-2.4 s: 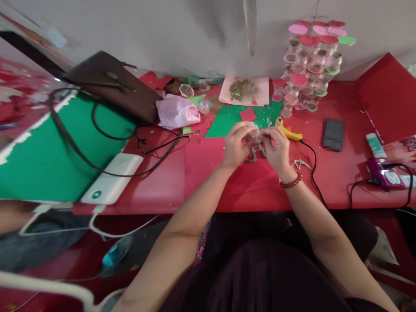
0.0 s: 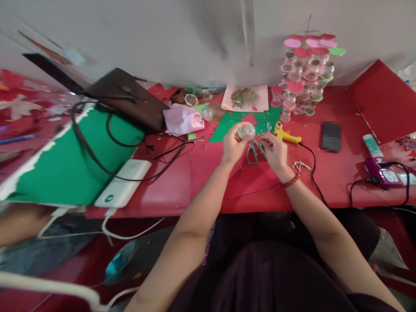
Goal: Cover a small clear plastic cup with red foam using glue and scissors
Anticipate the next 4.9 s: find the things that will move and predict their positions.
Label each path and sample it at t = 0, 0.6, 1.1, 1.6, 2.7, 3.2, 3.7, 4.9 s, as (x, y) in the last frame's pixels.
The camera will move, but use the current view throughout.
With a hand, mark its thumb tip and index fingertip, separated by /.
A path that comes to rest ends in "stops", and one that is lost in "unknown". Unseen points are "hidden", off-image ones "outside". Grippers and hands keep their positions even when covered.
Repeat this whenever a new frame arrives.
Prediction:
small clear plastic cup: (246, 132) (254, 138) (248, 133) (254, 138) (253, 140) (252, 140) (245, 131) (238, 135)
left hand: (256, 137)/(248, 125) (258, 140)/(256, 131) (255, 137)/(250, 127) (259, 141)/(258, 132) (259, 148)/(257, 136) (259, 149)/(257, 136) (253, 139)/(246, 127) (240, 132)/(238, 128)
right hand: (263, 139)/(258, 141) (262, 140)/(259, 143) (263, 138)/(259, 139) (260, 137)/(256, 138) (260, 140)/(257, 143) (260, 140)/(256, 142) (263, 136)/(263, 142) (344, 152)/(340, 139)

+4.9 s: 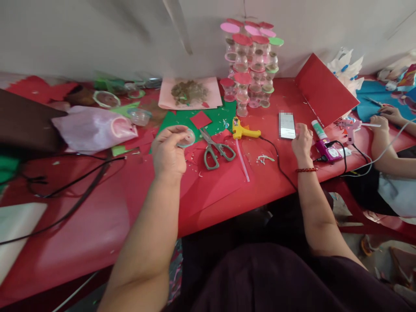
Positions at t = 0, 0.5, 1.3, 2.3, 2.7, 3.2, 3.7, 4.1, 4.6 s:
small clear plastic cup: (185, 139) (205, 139) (208, 135) (217, 139) (216, 140) (199, 133) stops
left hand: (186, 135)/(183, 130) (207, 137)/(201, 135) (213, 141)/(208, 140) (221, 145)/(223, 144) (220, 146)/(223, 146) (206, 141)/(211, 139) stops
right hand: (300, 139)/(295, 127) (273, 131)/(267, 132) (218, 137)/(215, 140) (225, 143)/(225, 147) (237, 146)/(236, 150) (305, 122)/(303, 108) (299, 127)/(294, 114) (298, 128)/(292, 114) (301, 127)/(296, 113)

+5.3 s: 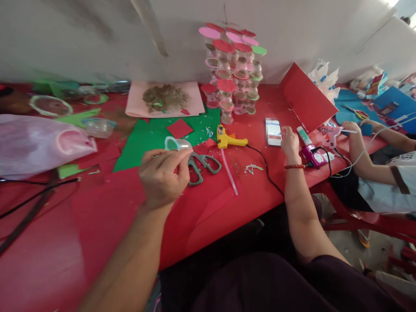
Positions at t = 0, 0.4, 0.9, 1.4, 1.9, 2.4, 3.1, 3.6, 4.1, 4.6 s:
small clear plastic cup: (177, 146) (178, 146) (185, 147) (178, 149) (183, 152) (181, 152) (182, 147) (169, 145) (181, 148) (196, 152)
left hand: (186, 155)/(194, 153) (186, 155)/(195, 151) (190, 152)/(192, 150) (187, 150)/(179, 146) (193, 153)/(188, 151) (194, 153)/(189, 151) (191, 152)/(190, 151) (183, 150)/(183, 150) (190, 151)/(188, 149) (203, 157)/(194, 150)
right hand: (287, 141)/(281, 129) (287, 141)/(281, 130) (280, 128)/(273, 121) (191, 151)/(192, 152) (198, 152)/(193, 153) (197, 153)/(189, 154) (224, 149)/(212, 145) (286, 148)/(279, 132) (282, 140)/(276, 133) (202, 155)/(204, 154)

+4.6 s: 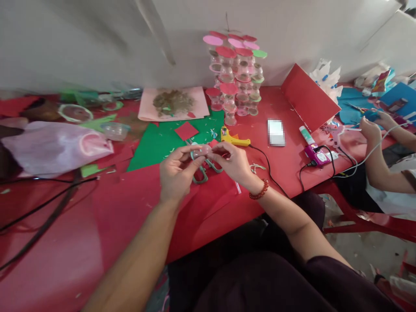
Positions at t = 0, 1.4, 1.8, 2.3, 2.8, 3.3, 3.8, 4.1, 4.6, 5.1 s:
small clear plastic cup: (200, 152) (194, 153) (194, 152) (172, 146) (178, 149) (181, 151) (184, 150) (185, 150) (187, 149) (188, 150)
left hand: (207, 156)/(199, 150) (202, 156)/(195, 152) (201, 155)/(196, 152) (187, 155)/(186, 151) (191, 158)/(191, 151) (192, 161)/(192, 151) (196, 159)/(195, 150) (198, 157)/(195, 153) (200, 153)/(197, 153) (200, 155)/(199, 153)
right hand: (207, 155)/(209, 153) (206, 156)/(198, 156) (205, 156)/(201, 157) (291, 131)/(287, 113) (286, 137)/(279, 123) (290, 136)/(286, 122) stops

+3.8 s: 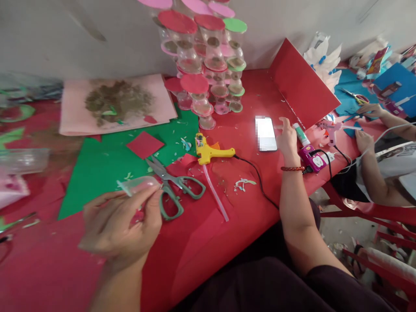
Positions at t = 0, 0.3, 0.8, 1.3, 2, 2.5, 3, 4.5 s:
small clear plastic cup: (138, 187) (140, 187) (143, 187) (145, 186) stops
left hand: (162, 191)/(155, 184) (164, 189)/(158, 187) (165, 187)/(160, 189) (166, 187)/(163, 187) (167, 188)/(166, 185) (166, 188)/(164, 185) (168, 188)/(165, 188) (167, 191)/(166, 183)

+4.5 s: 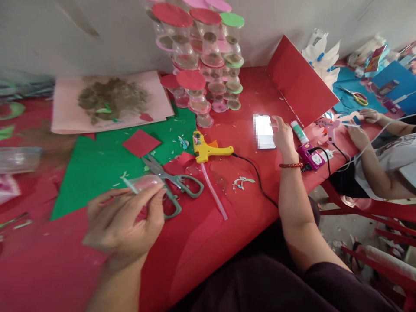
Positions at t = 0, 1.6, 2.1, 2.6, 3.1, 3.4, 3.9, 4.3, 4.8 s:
small clear plastic cup: (143, 185) (143, 186) (144, 186) (143, 187) (141, 181) (130, 184) (131, 180) stops
left hand: (164, 190)/(163, 181) (164, 189)/(163, 183) (164, 190)/(166, 186) (164, 191)/(165, 188) (154, 179)/(145, 175) (134, 178)/(126, 171) (142, 178)/(126, 177) (145, 180)/(128, 178) (147, 180)/(135, 175)
right hand: (280, 136)/(271, 117) (282, 137)/(275, 119) (280, 138)/(271, 119) (283, 134)/(277, 115) (255, 122)/(250, 129) (148, 175)/(142, 172) (147, 176)/(146, 173) (151, 175)/(147, 176) (150, 176)/(149, 175)

